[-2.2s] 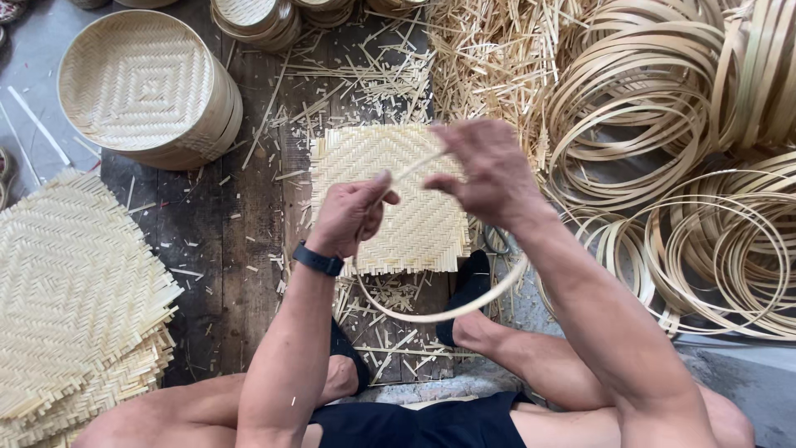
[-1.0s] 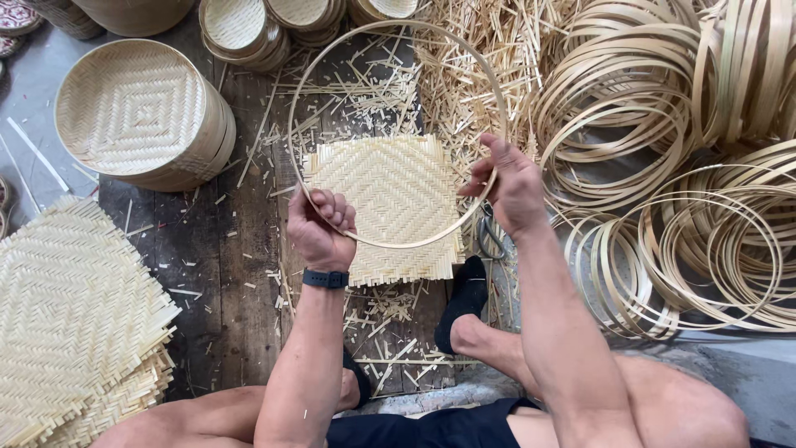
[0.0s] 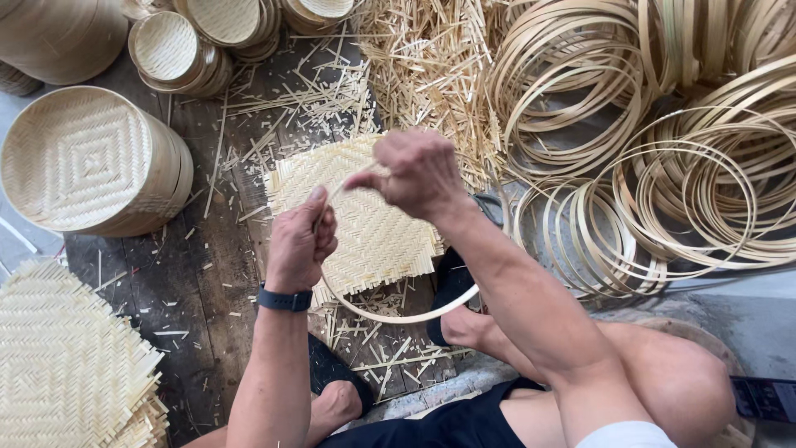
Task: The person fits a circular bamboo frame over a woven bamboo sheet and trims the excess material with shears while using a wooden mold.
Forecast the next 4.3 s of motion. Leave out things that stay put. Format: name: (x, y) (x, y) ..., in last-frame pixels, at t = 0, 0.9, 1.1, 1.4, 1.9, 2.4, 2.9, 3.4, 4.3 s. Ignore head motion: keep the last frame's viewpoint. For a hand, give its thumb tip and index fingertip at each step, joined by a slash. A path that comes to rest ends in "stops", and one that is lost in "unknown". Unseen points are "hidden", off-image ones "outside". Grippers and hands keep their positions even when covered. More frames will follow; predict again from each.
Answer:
thin bamboo hoop: (400, 239) (334, 132) (336, 155) (329, 177) (339, 204) (339, 207) (343, 210) (343, 212) (350, 192)
woven bamboo sheet: (352, 218) (352, 218) (352, 218) (352, 218) (352, 218) (352, 218) (352, 218) (352, 218) (352, 196)
left hand: (316, 191)/(325, 220) (236, 197)/(263, 189) (235, 204)/(257, 208) (233, 207)/(245, 215) (274, 224)/(269, 224) (284, 237)/(276, 232) (289, 244)/(281, 241) (288, 246)/(282, 240) (328, 153)/(332, 149)
right hand: (347, 188)/(399, 176) (454, 130)/(427, 159) (449, 132)/(427, 126) (428, 148)/(419, 135) (405, 188)/(407, 174) (405, 197)/(410, 189) (405, 196)/(411, 192) (408, 198)/(415, 195) (336, 274)/(330, 235)

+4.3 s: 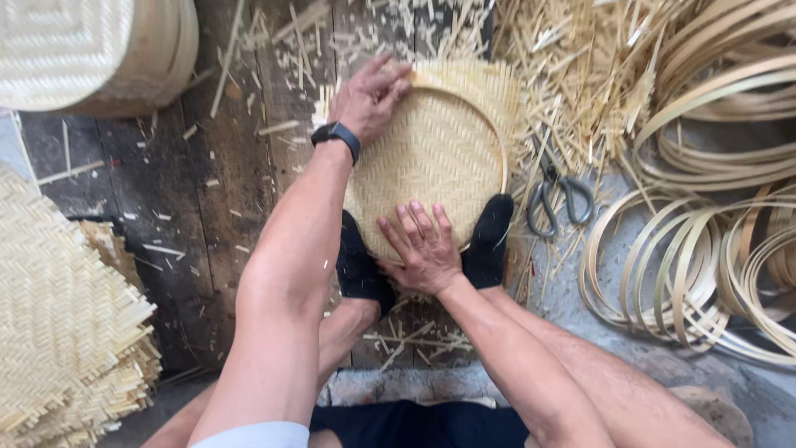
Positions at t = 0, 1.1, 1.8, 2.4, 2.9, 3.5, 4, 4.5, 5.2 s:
thin bamboo hoop: (425, 172) (414, 185) (409, 187) (387, 197) (389, 222) (389, 166) (401, 230) (385, 210) (382, 208)
woven bamboo sheet: (423, 168) (412, 186) (407, 187) (387, 189) (389, 219) (390, 161) (401, 230) (385, 210) (383, 208)
round wooden mold: hidden hidden hidden hidden hidden hidden (398, 225) (383, 207) (382, 206)
metal shears: (553, 184) (553, 184) (553, 184) (553, 184) (553, 184) (553, 184) (553, 184) (525, 214) (484, 204)
left hand: (405, 87)/(409, 73) (410, 86)/(389, 108) (358, 105)/(349, 130) (299, 167)/(293, 167) (268, 196)/(273, 205) (227, 162)/(264, 175) (341, 185)/(311, 170) (436, 231)/(418, 170) (425, 240)/(428, 183)
right hand: (377, 265)/(381, 219) (477, 107)/(471, 147) (475, 116)/(469, 154) (518, 147)/(512, 157) (507, 231)/(513, 225) (511, 174)/(486, 173) (508, 216)/(512, 207) (515, 244)/(520, 241) (489, 214)/(508, 210)

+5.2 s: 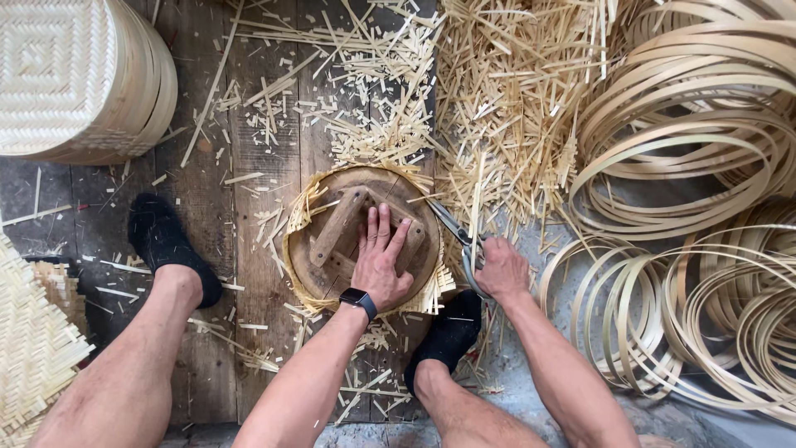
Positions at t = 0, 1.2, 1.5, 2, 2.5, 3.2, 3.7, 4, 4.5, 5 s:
woven bamboo sheet: (363, 241) (363, 236) (371, 237) (374, 238) (370, 239) (377, 235) stops
metal shears: (463, 239) (450, 226) (441, 211) (442, 209) (442, 217) (462, 229) (448, 219) (472, 240) (463, 236) (448, 219)
left hand: (406, 273)/(406, 218) (415, 269)/(380, 220) (417, 276)/(388, 221) (404, 290)/(393, 229) (384, 300)/(390, 241) (415, 262)/(384, 202) (401, 284)/(399, 217) (385, 294)/(407, 232) (414, 266)/(373, 218) (411, 276)/(384, 220)
right hand: (470, 249)/(488, 245) (475, 233)/(481, 232) (471, 235)/(475, 216) (469, 230)/(475, 214) (464, 232)/(473, 228) (481, 246)/(493, 235) (473, 237)/(484, 227) (485, 234)/(493, 240) (485, 234)/(490, 234) (485, 245)/(492, 237)

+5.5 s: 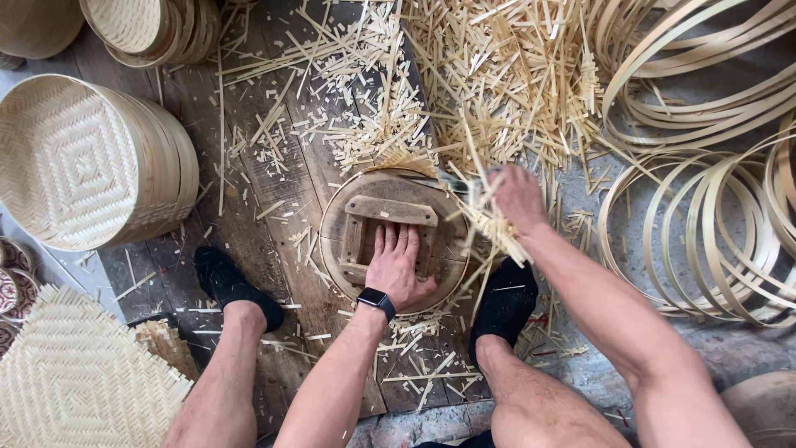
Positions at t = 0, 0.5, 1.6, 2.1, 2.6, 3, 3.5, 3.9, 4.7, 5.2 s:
thin bamboo hoop: (396, 243) (395, 243) (392, 243) (392, 245) (390, 239) (391, 245) (391, 229) (386, 212) (316, 257) (249, 203)
woven bamboo sheet: (396, 240) hidden hidden hidden hidden hidden hidden hidden (300, 255) (229, 213)
round wooden mold: (394, 243) (394, 243) (393, 246) (393, 246) (389, 239) (391, 245) (390, 229) (387, 212) (342, 279) (394, 231)
metal shears: (465, 187) (457, 189) (552, 155) stops
left hand: (432, 281)/(408, 222) (417, 294)/(414, 232) (402, 217)/(399, 222) (436, 187)/(422, 179) (340, 199)/(333, 196) (337, 205)/(332, 205) (336, 257)/(337, 264) (379, 277)/(377, 282) (380, 287)/(346, 235) (154, 229)/(206, 206)
right hand: (498, 196)/(504, 186) (493, 191)/(493, 181) (554, 207)/(568, 196) (458, 239)/(466, 238) (457, 250)/(465, 247) (462, 253)/(471, 249) (467, 226)/(474, 218) (465, 228)/(473, 228) (421, 200)/(389, 183) (480, 218)/(447, 208)

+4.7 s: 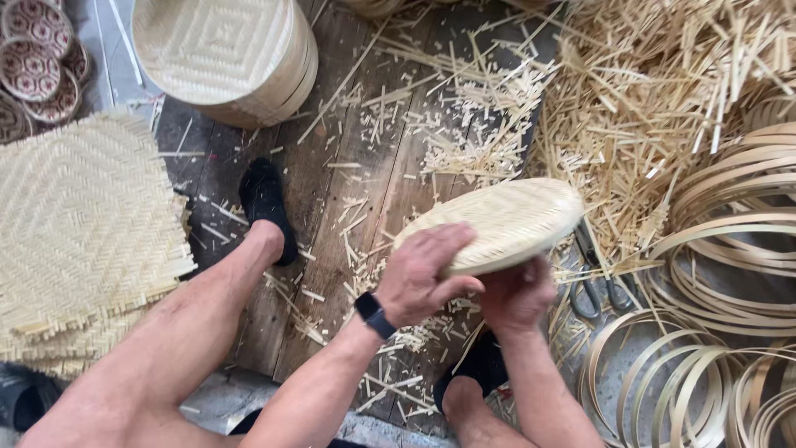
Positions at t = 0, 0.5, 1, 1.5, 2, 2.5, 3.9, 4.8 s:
thin bamboo hoop: (489, 234) (410, 156) (446, 207) (469, 164) (211, 12) (211, 7) (235, 38) (235, 38)
woven bamboo sheet: (489, 225) (408, 156) (444, 208) (469, 164) (217, 15) (215, 10) (237, 38) (237, 38)
round wooden mold: (498, 264) (485, 251) (472, 236) (458, 222) stops
woven bamboo sheet: (77, 221) (77, 221) (77, 221) (77, 221) (77, 221) (77, 221) outside (474, 230)
left hand: (480, 287)/(474, 230) (319, 123)/(345, 131) (458, 183)/(439, 159) (413, 239)/(432, 224) (242, 101)/(251, 79) (245, 109)/(253, 90) outside (401, 225)/(393, 217)
right hand: (545, 241)/(509, 212) (543, 282)/(509, 258) (506, 309)/(500, 312) (514, 303)/(504, 305) (514, 301)/(508, 304) (516, 298)/(510, 302) (523, 298)/(517, 300) (529, 275)/(565, 259)

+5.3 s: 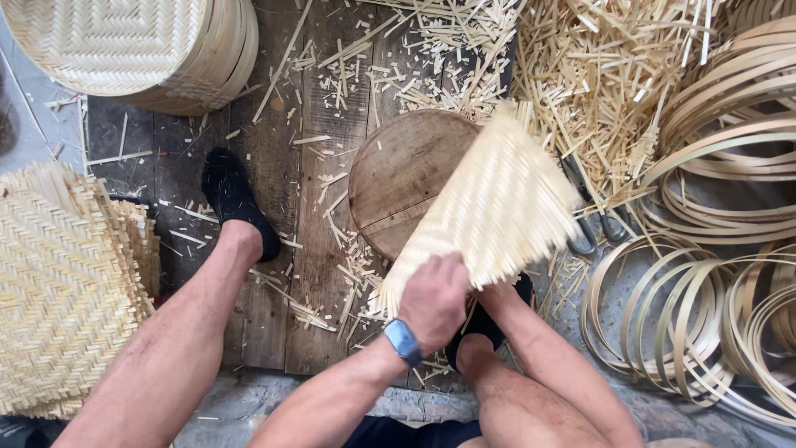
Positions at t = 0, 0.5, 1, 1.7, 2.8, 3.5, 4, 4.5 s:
woven bamboo sheet: (488, 212) (434, 186) (471, 207) (421, 185) (426, 168) (445, 239) stops
thin bamboo hoop: hidden hidden hidden hidden outside (632, 196) (505, 242) (486, 258)
left hand: (457, 284)/(460, 275) (359, 195)/(345, 187) (442, 265)/(445, 266) (369, 201)/(330, 161) (441, 248)/(424, 189) (494, 256)/(510, 241) (327, 153)/(367, 129) (360, 155)/(356, 192)

